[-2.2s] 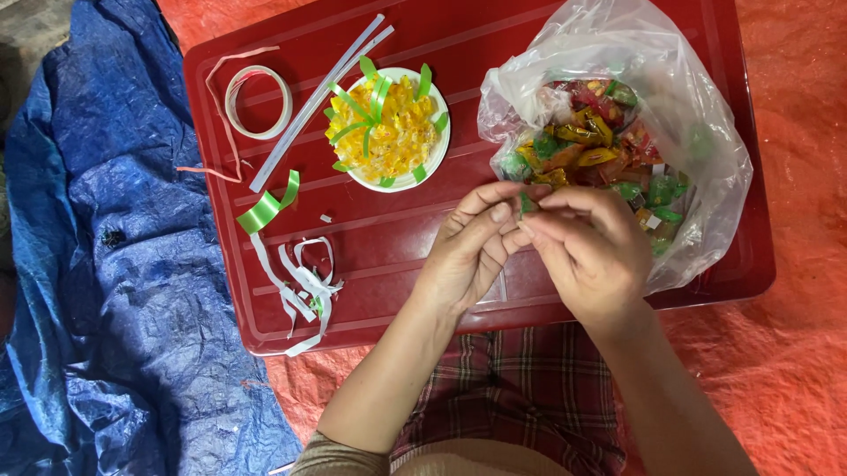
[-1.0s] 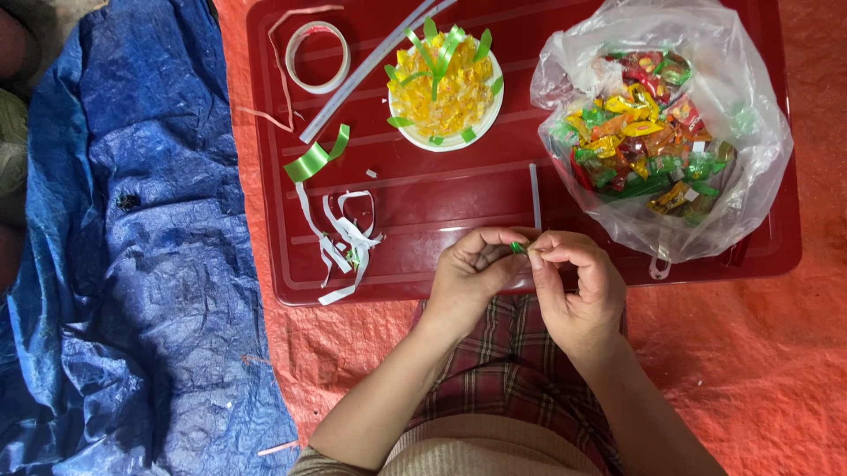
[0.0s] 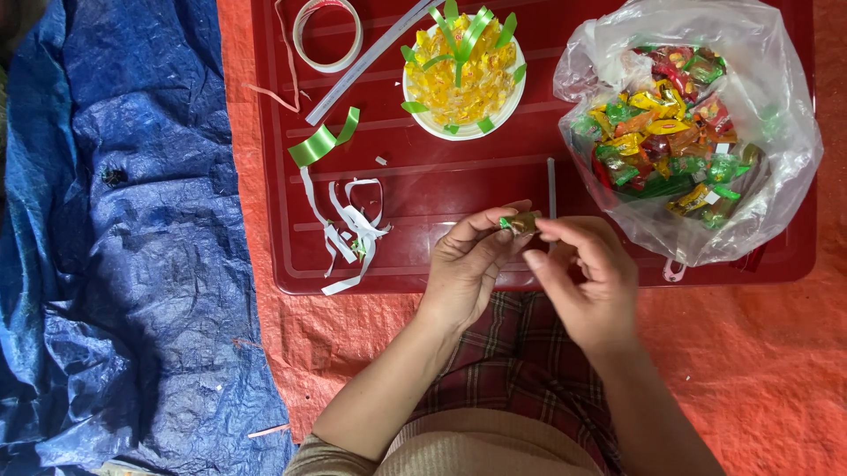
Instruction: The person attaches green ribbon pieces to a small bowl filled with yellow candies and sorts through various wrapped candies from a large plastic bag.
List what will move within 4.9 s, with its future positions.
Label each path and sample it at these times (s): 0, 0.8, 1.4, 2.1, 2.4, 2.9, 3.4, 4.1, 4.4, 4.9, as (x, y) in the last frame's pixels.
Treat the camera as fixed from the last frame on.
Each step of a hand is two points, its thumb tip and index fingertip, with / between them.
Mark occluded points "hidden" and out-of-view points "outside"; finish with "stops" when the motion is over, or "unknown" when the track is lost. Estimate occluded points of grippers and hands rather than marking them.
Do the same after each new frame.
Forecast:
clear plastic bag of candies: (688, 131) (656, 111) (639, 129) (639, 128) (643, 121) (640, 145) (636, 151) (639, 152) (635, 154) (627, 156)
green and brown wrapped candy: (519, 223) (544, 142) (589, 78) (584, 89) hidden hidden hidden hidden hidden hidden
green wrapped candy: hidden hidden (605, 50) (642, 27) (637, 48) (645, 45) (656, 45) (655, 49) (669, 49) (673, 60)
left hand: (511, 231)/(513, 211) (541, 148)/(549, 130) (585, 90)/(602, 74) (585, 103)/(599, 87) (621, 89)/(634, 77) (604, 90)/(623, 77) (611, 94)/(626, 84) (601, 99)/(620, 88) (601, 95)/(618, 93) (597, 101)/(617, 96)
right hand: (532, 249)/(542, 215) (574, 235)/(575, 239) (627, 54)/(617, 33) (636, 37)/(634, 16) (637, 76)/(633, 32) (656, 44)/(644, 43) (674, 34)/(657, 51) (632, 59)/(652, 29) (638, 53)/(671, 40) (658, 40)/(663, 38)

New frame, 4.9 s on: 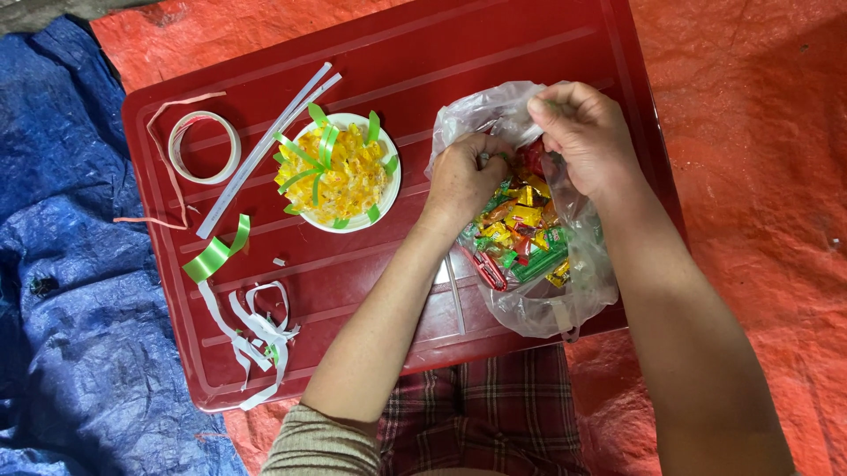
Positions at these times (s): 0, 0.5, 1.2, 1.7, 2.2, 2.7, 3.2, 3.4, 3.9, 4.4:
clear plastic bag of candies: (528, 214) (528, 211) (527, 213) (526, 196) stops
green wrapped candy: (550, 121) (555, 132) (562, 129) (527, 144) (515, 156) (509, 156) (505, 161) (510, 162) hidden hidden
left hand: (495, 163)/(513, 155) (495, 159)/(512, 151) (496, 167)/(513, 159) (507, 203)/(511, 185) (498, 177)/(496, 144) (497, 168)/(504, 153) (490, 221)/(483, 191) (422, 258)/(425, 232) (368, 248)/(381, 228) (366, 248)/(378, 224)
right hand: (532, 106)/(537, 103) (551, 105)/(562, 97) (560, 107)/(575, 77) (527, 154)/(529, 119) (521, 163)/(506, 138) (518, 157)/(514, 138) (517, 161)/(504, 149) (525, 164)/(499, 151) (420, 198)/(429, 167) (416, 194)/(433, 165)

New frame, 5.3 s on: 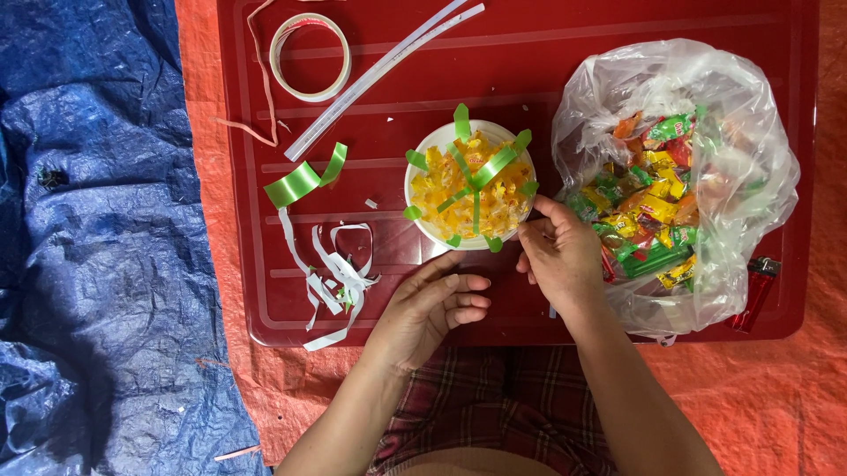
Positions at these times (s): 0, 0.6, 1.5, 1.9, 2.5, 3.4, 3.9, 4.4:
white bowl of yellow candies with green ribbons: (470, 185) (441, 166) stops
orange wrapped candy: hidden hidden (609, 179) (596, 225) (588, 255) (583, 205) (580, 217) (595, 220)
left hand: (456, 280)/(467, 254) (484, 311)/(501, 302) (533, 293)/(532, 297) (576, 256)/(578, 213) (577, 261)/(589, 243) (576, 196)/(583, 170) (577, 227)/(576, 203) (592, 222)/(594, 192)
right hand: (523, 230)/(530, 200) (560, 269)/(557, 260) (616, 193)/(629, 184) (607, 243)/(611, 231) (630, 226)/(625, 249) (605, 184)/(629, 169) (606, 176)/(626, 169) (612, 180)/(620, 181)

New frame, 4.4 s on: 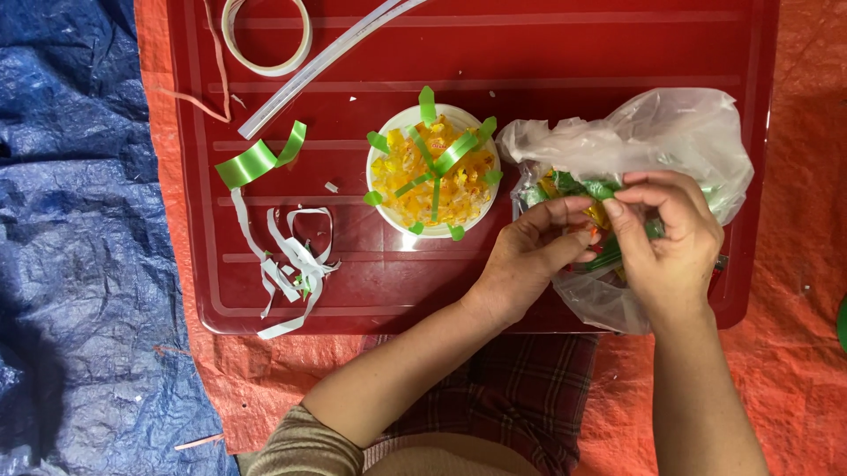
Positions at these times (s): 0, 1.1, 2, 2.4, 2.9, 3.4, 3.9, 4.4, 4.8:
clear plastic bag of candies: (630, 201) (653, 205) (648, 204) (635, 202) (625, 201) (631, 189) (628, 198) (623, 193) (621, 193)
green wrapped candy: (600, 190) (614, 178) (616, 192) (614, 206) (612, 193) (609, 181) (612, 191) (605, 207) (599, 219)
left hand: (587, 237)/(590, 206) (626, 194)/(630, 173) (619, 206)/(628, 185) (611, 215)/(629, 198) (610, 214)/(631, 206) (605, 188)/(608, 171) (633, 198)/(634, 195) (608, 205)/(604, 188) (609, 210)/(611, 197)
right hand: (611, 195)/(618, 197) (668, 179)/(674, 164) (650, 152)/(683, 226) (646, 154)/(667, 201) (640, 147)/(651, 169) (689, 129)/(653, 179) (627, 155)/(650, 199) (628, 154)/(635, 173) (625, 152)/(623, 164)

